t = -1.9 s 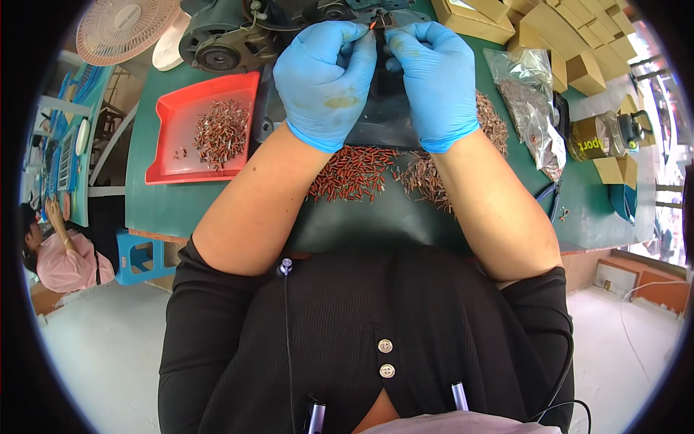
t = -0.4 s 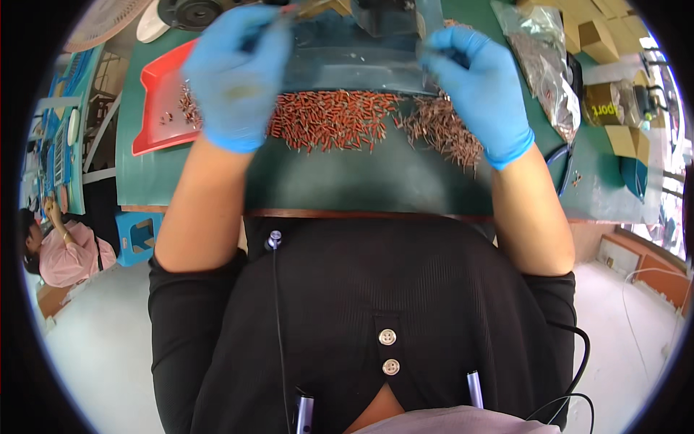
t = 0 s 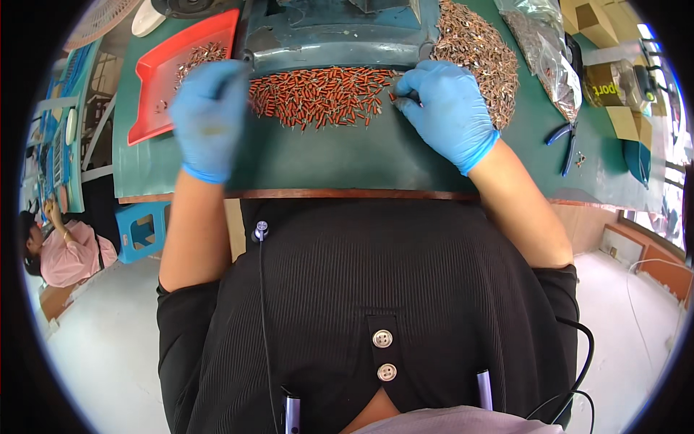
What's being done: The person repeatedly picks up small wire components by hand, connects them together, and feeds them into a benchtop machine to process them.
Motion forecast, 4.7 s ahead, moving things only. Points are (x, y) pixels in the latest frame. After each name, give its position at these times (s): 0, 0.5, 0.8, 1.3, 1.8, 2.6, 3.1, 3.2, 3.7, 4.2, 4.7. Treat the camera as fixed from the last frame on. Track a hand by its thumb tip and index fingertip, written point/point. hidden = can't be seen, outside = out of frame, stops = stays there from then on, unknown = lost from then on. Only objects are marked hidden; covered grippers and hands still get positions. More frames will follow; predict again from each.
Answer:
copper wire terminal piece: hidden (393, 99) (397, 97) (387, 95) (383, 89) (388, 97) (398, 99) (398, 100) (376, 53) (360, 4) outside
small red coil component: hidden hidden hidden hidden hidden hidden hidden hidden (372, 66) (359, 23) outside
left hand: (244, 75)/(241, 68) (370, 123)/(368, 103) (392, 112)/(390, 97) (366, 92)/(378, 81) (371, 106)/(379, 79) (357, 107)/(361, 97) (357, 116)/(359, 113) (360, 116)/(363, 110) (364, 77)/(371, 64) (342, 28)/(351, 20) (349, 9)/outside
right hand: (405, 98)/(406, 90) (400, 111)/(400, 102) (397, 104)/(398, 93) (399, 107)/(390, 83) (391, 99)/(386, 86) (399, 105)/(398, 99) (409, 108)/(409, 104) (405, 110)/(405, 104) (384, 67)/(387, 60) (372, 15)/(375, 8) outside

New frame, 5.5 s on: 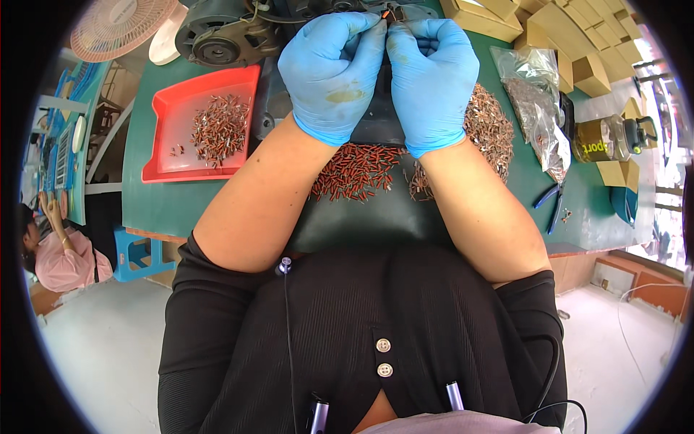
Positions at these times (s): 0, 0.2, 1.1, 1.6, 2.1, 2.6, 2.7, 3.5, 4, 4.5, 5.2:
copper wire terminal piece: hidden hidden hidden hidden (401, 191) (396, 206) (396, 204) (400, 198) (396, 186) (394, 62) (395, 12)
small red coil component: hidden hidden hidden hidden hidden hidden hidden hidden (395, 199) (374, 60) (385, 10)
left hand: (378, 27)/(372, 18) (378, 24)/(375, 15) (236, 121)/(230, 118) (296, 172)/(295, 162) (391, 220)/(389, 198) (390, 215)/(387, 205) (389, 214)/(387, 204) (374, 208)/(373, 199) (386, 206)/(391, 194) (367, 72)/(362, 61) (381, 22)/(375, 16)
right hand: (395, 30)/(406, 33) (394, 27)/(405, 30) (425, 173)/(428, 165) (407, 184)/(415, 180) (410, 195)/(402, 184) (403, 212)/(398, 198) (402, 209)/(398, 197) (403, 205)/(404, 198) (398, 190)/(404, 190) (393, 73)/(401, 75) (402, 26)/(411, 33)

